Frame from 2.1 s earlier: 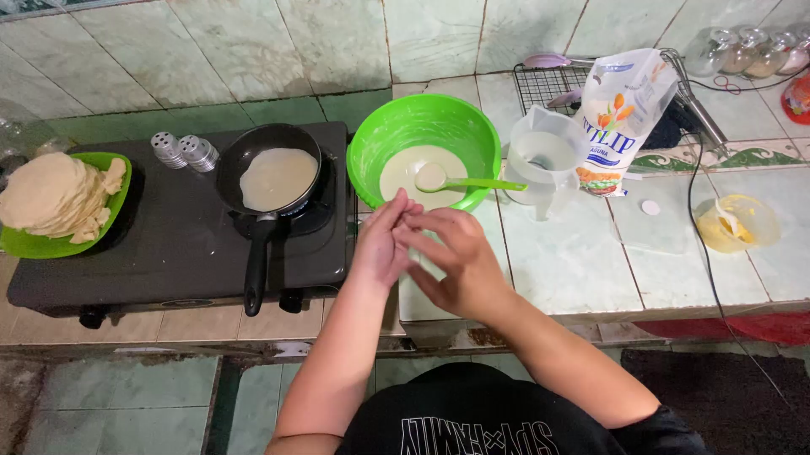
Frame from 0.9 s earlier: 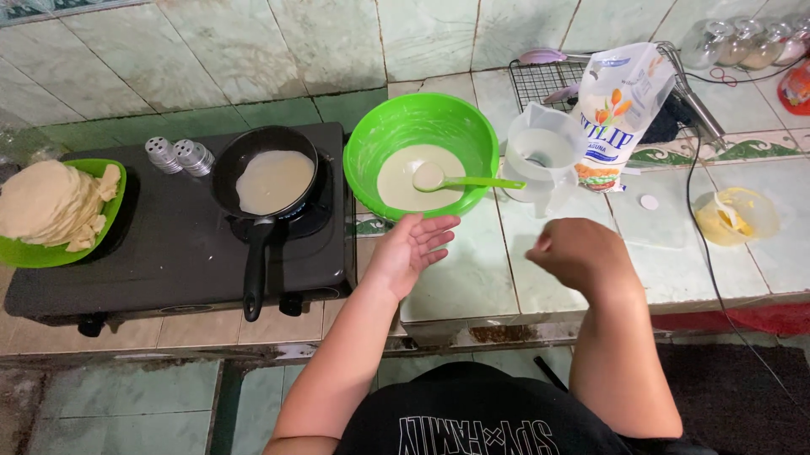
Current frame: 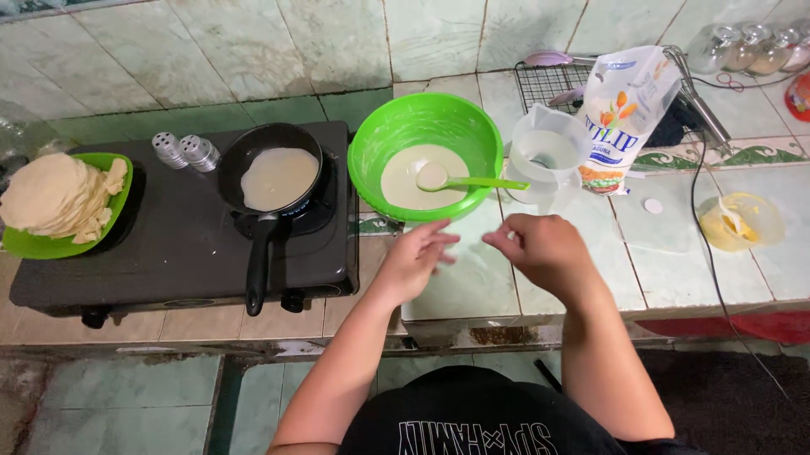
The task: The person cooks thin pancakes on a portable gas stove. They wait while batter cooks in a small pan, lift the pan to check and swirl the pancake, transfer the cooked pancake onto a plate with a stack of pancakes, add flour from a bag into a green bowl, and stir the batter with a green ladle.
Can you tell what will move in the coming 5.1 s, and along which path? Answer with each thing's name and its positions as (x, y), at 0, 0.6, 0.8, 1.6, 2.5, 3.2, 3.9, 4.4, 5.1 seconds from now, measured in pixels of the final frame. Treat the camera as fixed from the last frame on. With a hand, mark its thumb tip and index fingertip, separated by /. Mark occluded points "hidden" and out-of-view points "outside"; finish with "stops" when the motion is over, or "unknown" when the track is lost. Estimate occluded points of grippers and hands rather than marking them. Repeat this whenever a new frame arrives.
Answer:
left hand: (441, 243)/(453, 225) (379, 270)/(386, 263) (335, 285)/(338, 305) (226, 307)/(225, 296) (196, 281)/(200, 269) (218, 267)/(206, 251) (222, 274)/(204, 252) stops
right hand: (488, 239)/(505, 243) (469, 262)/(485, 279) (492, 254)/(495, 287) (488, 256)/(487, 286) (475, 257)/(488, 277) (412, 257)/(422, 266) (429, 260)/(434, 257) (427, 266)/(432, 257) (424, 261)/(438, 243)

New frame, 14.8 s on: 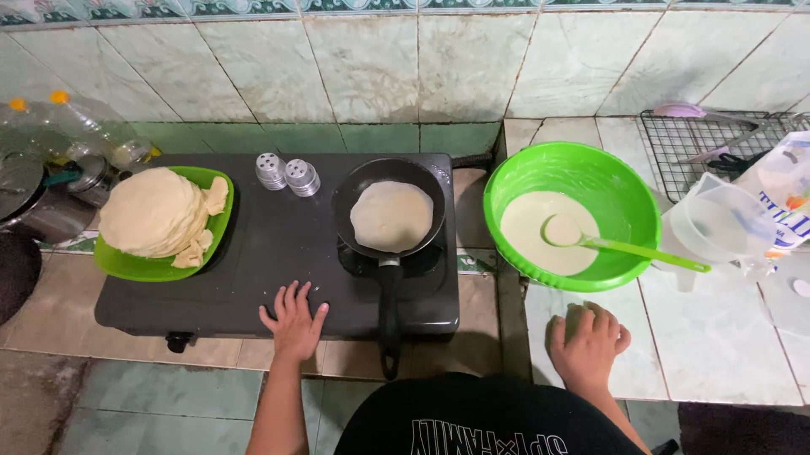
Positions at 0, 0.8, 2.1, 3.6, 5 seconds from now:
right hand: (558, 321)/(573, 309) (555, 325)/(569, 309) (550, 325)/(559, 310) (542, 321)/(550, 302) (542, 320)/(550, 301)

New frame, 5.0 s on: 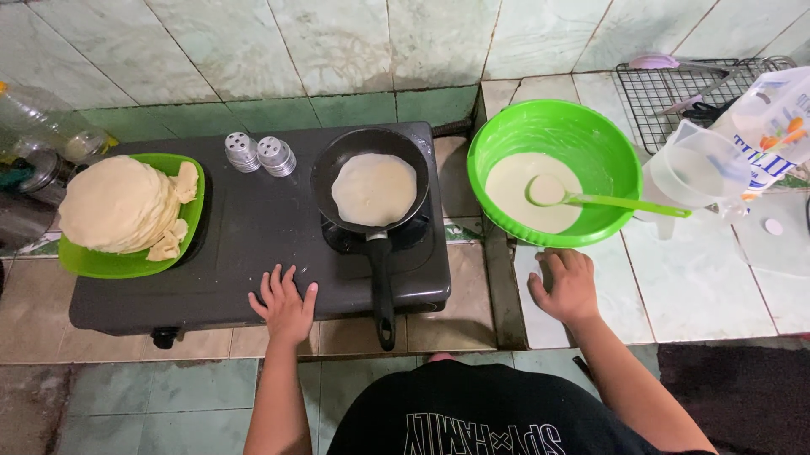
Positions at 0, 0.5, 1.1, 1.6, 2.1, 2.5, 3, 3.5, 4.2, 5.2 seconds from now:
small black frying pan: (371, 185) (371, 185) (371, 185) (371, 185) (371, 185) (372, 184) (372, 183) (139, 170) (111, 192) outside
thin round pancake: (375, 190) (375, 190) (375, 190) (375, 190) (375, 190) (375, 190) (375, 189) (144, 174) hidden hidden
left hand: (314, 286)/(289, 268) (314, 286)/(290, 270) (314, 286)/(289, 269) (313, 287)/(288, 270) (323, 269)/(343, 273) (378, 265)/(393, 269) (380, 264)/(382, 273) (218, 298)/(222, 317) (100, 295)/(87, 298) (78, 276)/(63, 285)

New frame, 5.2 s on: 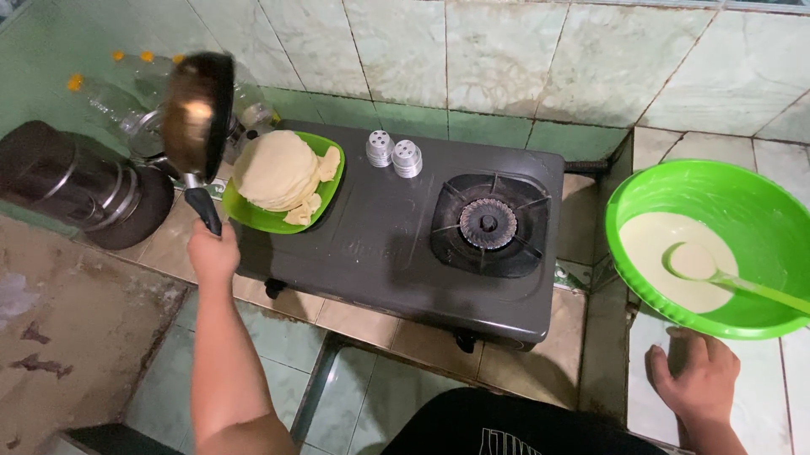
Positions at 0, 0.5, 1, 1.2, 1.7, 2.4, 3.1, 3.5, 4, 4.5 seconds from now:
small black frying pan: (199, 119) (176, 120) (266, 168) (258, 159) (228, 103) (216, 100) (444, 204) (474, 220) (497, 240) (501, 245)
green plastic ladle: (742, 284) (742, 284) (742, 284) (742, 284) (742, 284) (742, 284) (742, 284) (749, 295) (756, 295) (769, 278)
left hand: (226, 224)/(214, 229) (226, 232)/(212, 236) (260, 248)/(244, 242) (263, 245)/(246, 241) (240, 215)/(218, 210) (301, 232)/(292, 236) (438, 309)/(441, 311) (451, 321)/(456, 322) (459, 337)/(459, 341) (461, 340)/(458, 346)
right hand: (656, 351)/(673, 338) (655, 351)/(673, 338) (655, 349)/(674, 337) (656, 350)/(674, 335) (656, 348)/(676, 337) (674, 350)/(690, 347) outside outside outside outside

